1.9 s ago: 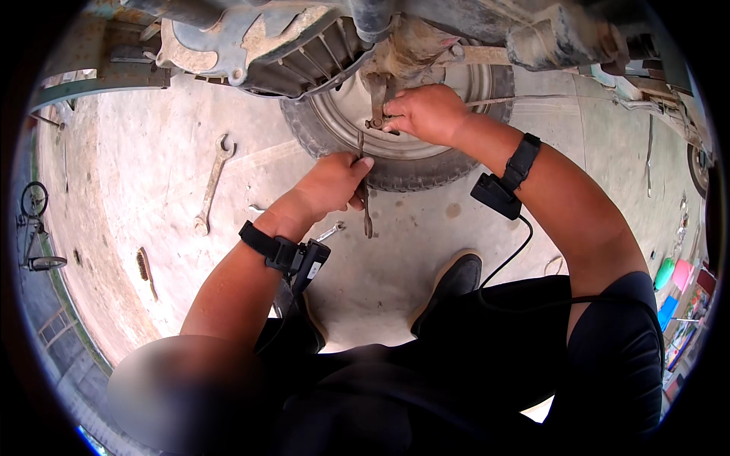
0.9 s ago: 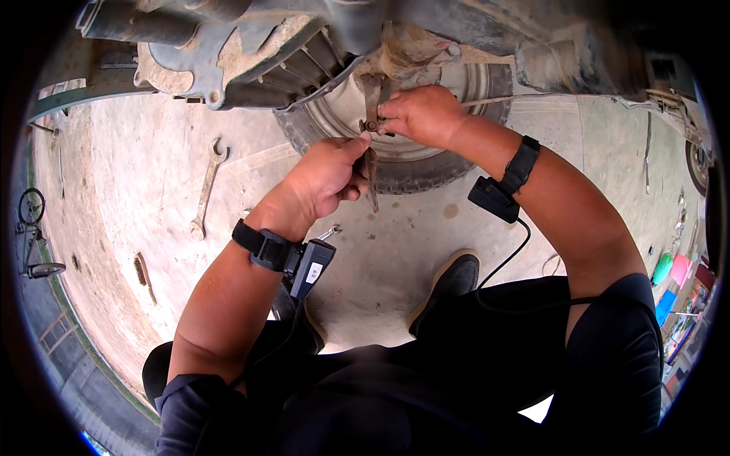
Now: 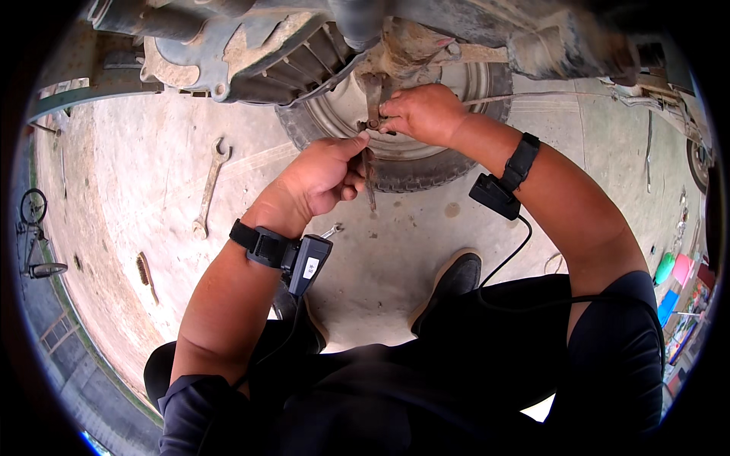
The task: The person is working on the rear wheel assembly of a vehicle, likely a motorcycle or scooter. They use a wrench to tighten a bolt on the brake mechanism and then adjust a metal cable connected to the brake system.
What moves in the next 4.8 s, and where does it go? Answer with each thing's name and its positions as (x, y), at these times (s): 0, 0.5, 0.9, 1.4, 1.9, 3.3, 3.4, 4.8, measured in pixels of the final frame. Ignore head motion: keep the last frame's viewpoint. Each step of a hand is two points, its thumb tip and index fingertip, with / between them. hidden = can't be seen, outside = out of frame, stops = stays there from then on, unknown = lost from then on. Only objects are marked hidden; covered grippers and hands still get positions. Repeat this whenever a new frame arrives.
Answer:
rusty open-end wrench: (368, 170) (373, 170) (363, 178) (373, 171) (378, 163) (326, 144) (317, 141) (315, 78)
left hand: (366, 135)/(369, 160) (373, 139)/(374, 163) (370, 159)/(359, 174) (370, 138)/(375, 162) (371, 129)/(377, 152) (329, 133)/(312, 121) (319, 126)/(301, 114) (323, 80)/(327, 76)
right hand: (386, 130)/(386, 112) (387, 131)/(388, 114) (386, 131)/(387, 113) (384, 130)/(389, 115) (385, 130)/(389, 116) (393, 126)/(391, 111) (395, 125)/(393, 111) (421, 121)/(423, 108)

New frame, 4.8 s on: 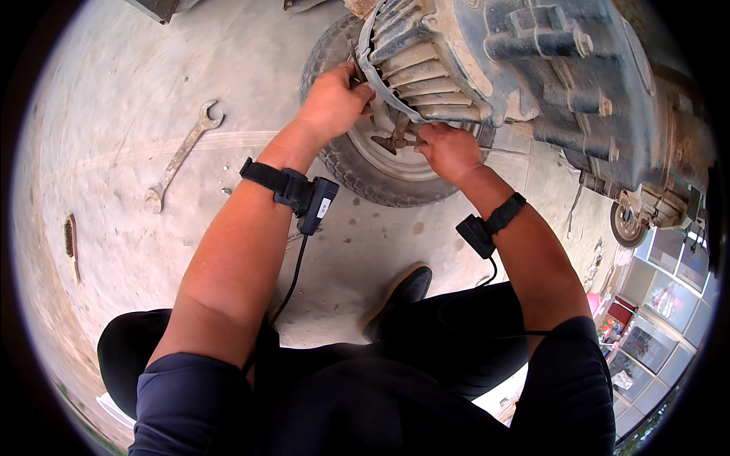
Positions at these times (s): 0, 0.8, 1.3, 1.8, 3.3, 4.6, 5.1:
rusty open-end wrench: (358, 82) (378, 117) (375, 123) (385, 129) (369, 119) hidden (388, 192)
left hand: (370, 88)/(367, 85) (382, 95)/(388, 96) (378, 104)/(383, 110) (400, 105)/(393, 105) (369, 89)/(373, 95) (417, 127)/(411, 130) (386, 211)/(396, 203)
right hand: (421, 150)/(425, 140) (458, 127)/(477, 120) (448, 119)/(461, 100) (450, 116)/(460, 99) (449, 114)/(462, 103) (451, 113)/(453, 111) (451, 113)/(454, 113)

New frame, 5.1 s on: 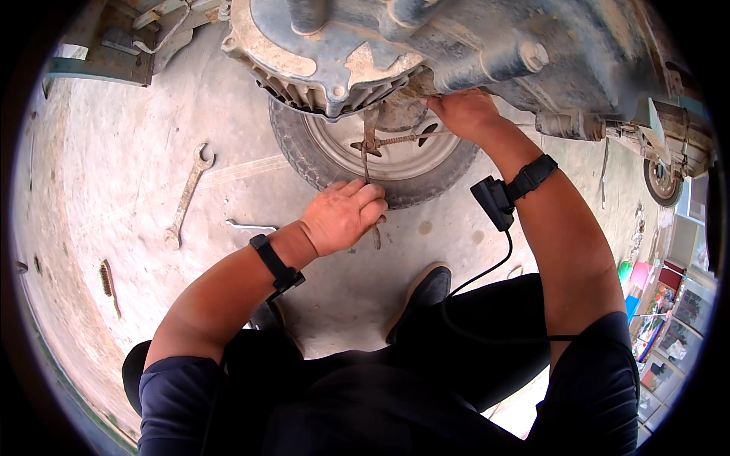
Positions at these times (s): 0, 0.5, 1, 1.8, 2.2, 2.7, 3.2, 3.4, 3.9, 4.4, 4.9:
rusty open-end wrench: (371, 196) (337, 130) (349, 131) (360, 170) (366, 191) (330, 131) (349, 133) (353, 136) (355, 133) (369, 192) (357, 196)
left hand: (373, 216)/(380, 206) (322, 97)/(329, 99) (334, 93)/(335, 91) (380, 111)/(374, 108) (359, 219)/(368, 212) (334, 113)/(334, 115) (329, 95)/(329, 94) (329, 92)/(332, 92) (345, 104)/(347, 106) (371, 217)/(377, 210) (349, 218)/(364, 210)
right hand: (424, 99)/(432, 98) (424, 99)/(430, 91) (424, 104)/(432, 80) (425, 98)/(430, 77) (424, 100)/(432, 98) (426, 100)/(435, 97) (424, 102)/(430, 79) (427, 105)/(433, 85) (428, 101)/(438, 74) (424, 100)/(430, 92) (423, 100)/(428, 95)

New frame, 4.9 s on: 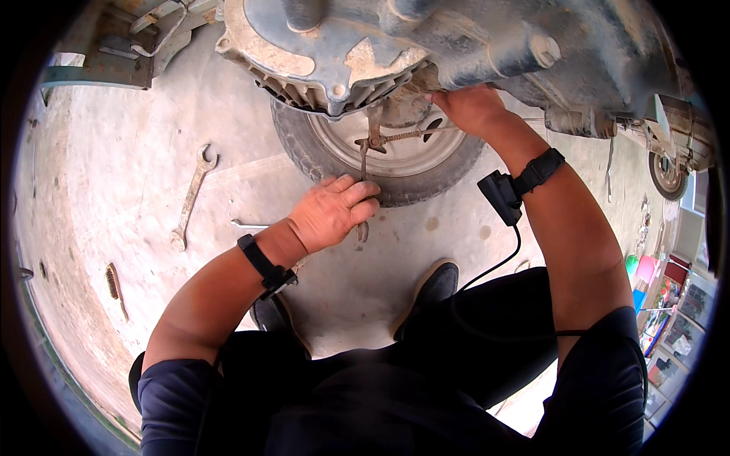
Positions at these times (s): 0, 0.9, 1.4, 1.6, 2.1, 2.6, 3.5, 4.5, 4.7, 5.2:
rusty open-end wrench: (363, 195) (349, 125) (357, 130) (356, 133) (356, 132) (363, 149) (377, 188) (345, 126) (352, 127) (361, 129)
left hand: (355, 217)/(370, 208) (333, 90)/(333, 86) (330, 92)/(329, 85) (331, 91)/(330, 86) (332, 100)/(333, 99) (369, 119)/(362, 126) (376, 211)/(383, 203) (328, 94)/(333, 93) (335, 98)/(340, 97) (357, 90)/(363, 93)
right hand: (427, 96)/(432, 92) (426, 98)/(434, 90) (430, 102)/(444, 75) (431, 98)/(441, 65) (432, 96)/(438, 72) (433, 96)/(430, 81) (429, 96)/(438, 92) (427, 98)/(436, 94) (430, 97)/(438, 85) (434, 102)/(440, 81)

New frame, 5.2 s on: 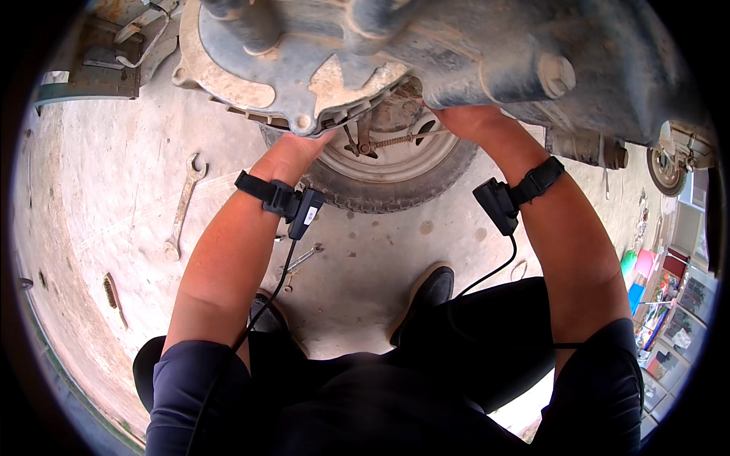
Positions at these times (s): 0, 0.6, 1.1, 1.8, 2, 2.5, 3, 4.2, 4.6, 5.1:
rusty open-end wrench: (346, 131) (345, 162) (345, 197) (336, 126) (342, 127) (343, 130) (342, 130) (359, 200) (312, 135) (331, 126)
left hand: (340, 90)/(346, 94) (394, 164)/(392, 159) (355, 214)/(359, 209) (316, 93)/(323, 92) (336, 91)/(341, 90) (343, 92)/(349, 104) (341, 92)/(349, 99) (360, 222)/(365, 218) (304, 111)/(311, 118) (307, 93)/(312, 91)
right hand: (421, 100)/(427, 78) (415, 93)/(424, 86) (413, 95)/(425, 91) (412, 95)/(421, 91) (413, 96)/(427, 92) (415, 95)/(424, 84) (413, 95)/(423, 92) (415, 91)/(427, 88) (414, 94)/(428, 89) (411, 94)/(427, 95)

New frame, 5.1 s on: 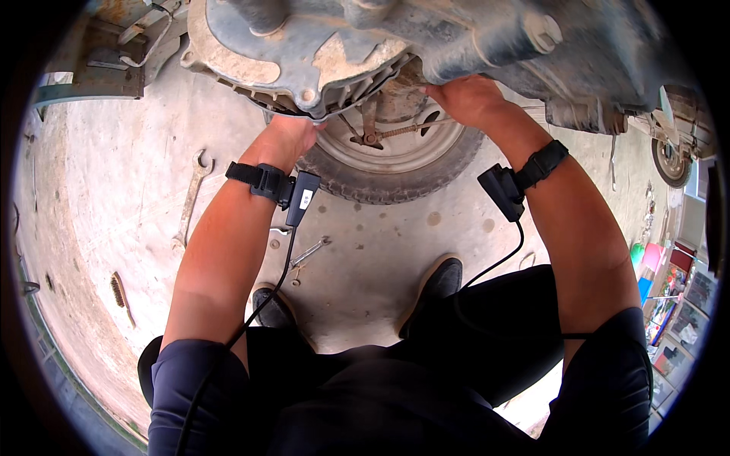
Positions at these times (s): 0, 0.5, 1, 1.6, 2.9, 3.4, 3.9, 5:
rusty open-end wrench: (342, 120) (349, 125) (350, 124) (367, 188) (348, 123) (351, 126) (351, 126) hidden
left hand: (318, 87)/(323, 85) (312, 86)/(321, 86) (336, 81)/(348, 88) (367, 216)/(373, 211) (300, 79)/(309, 75) (317, 95)/(326, 94) (335, 89)/(344, 91) (380, 105)/(367, 103)
right hand: (420, 87)/(436, 90) (426, 90)/(427, 72) (430, 89)/(432, 63) (422, 87)/(432, 81) (425, 88)/(422, 68) (456, 74)/(436, 62) (437, 91)/(429, 73) (425, 85)/(426, 65)

